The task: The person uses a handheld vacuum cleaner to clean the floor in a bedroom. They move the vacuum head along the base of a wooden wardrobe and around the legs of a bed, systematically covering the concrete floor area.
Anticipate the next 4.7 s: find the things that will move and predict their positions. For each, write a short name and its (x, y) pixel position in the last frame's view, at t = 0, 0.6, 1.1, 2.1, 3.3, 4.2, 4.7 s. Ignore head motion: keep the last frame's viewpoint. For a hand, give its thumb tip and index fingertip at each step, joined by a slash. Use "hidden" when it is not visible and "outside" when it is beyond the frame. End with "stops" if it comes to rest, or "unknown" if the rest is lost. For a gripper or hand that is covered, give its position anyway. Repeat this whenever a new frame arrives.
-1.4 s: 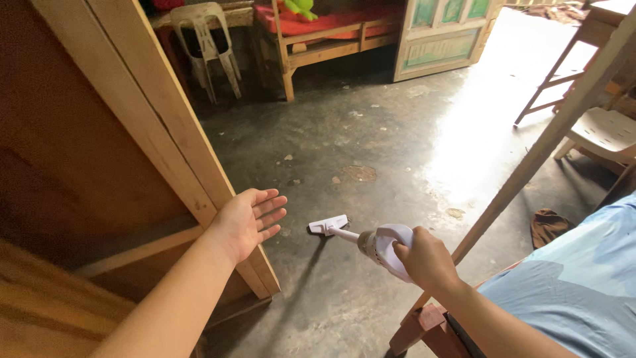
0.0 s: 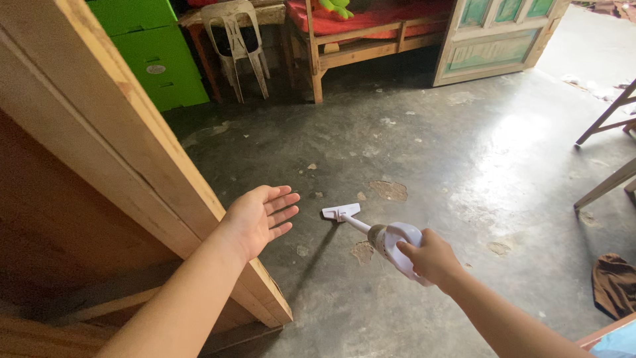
white handheld stick vacuum cleaner: (383, 239) (397, 232) (387, 223) (388, 175) (392, 174) (407, 170) (378, 177)
left hand: (275, 191)/(290, 190) (284, 171)/(294, 170) (290, 159)/(300, 157) (297, 143)/(302, 140) (283, 135)/(286, 133) stops
right hand: (397, 245)/(411, 248) (414, 218)/(430, 223) (404, 232)/(417, 234) (408, 172)/(414, 174) (431, 168)/(425, 164) (457, 153)/(443, 148) (423, 170)/(409, 165)

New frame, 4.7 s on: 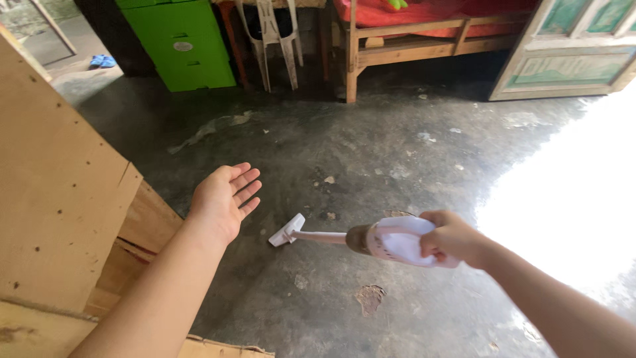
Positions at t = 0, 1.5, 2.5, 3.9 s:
white handheld stick vacuum cleaner: (366, 240) (347, 254) (349, 247) (365, 247)
left hand: (237, 171)/(247, 166) (217, 182)/(227, 176) (175, 191)/(187, 185) (213, 173)/(224, 168)
right hand: (425, 252)/(410, 233) (410, 257)/(391, 234) (422, 231)/(399, 217) (432, 230)/(423, 216)

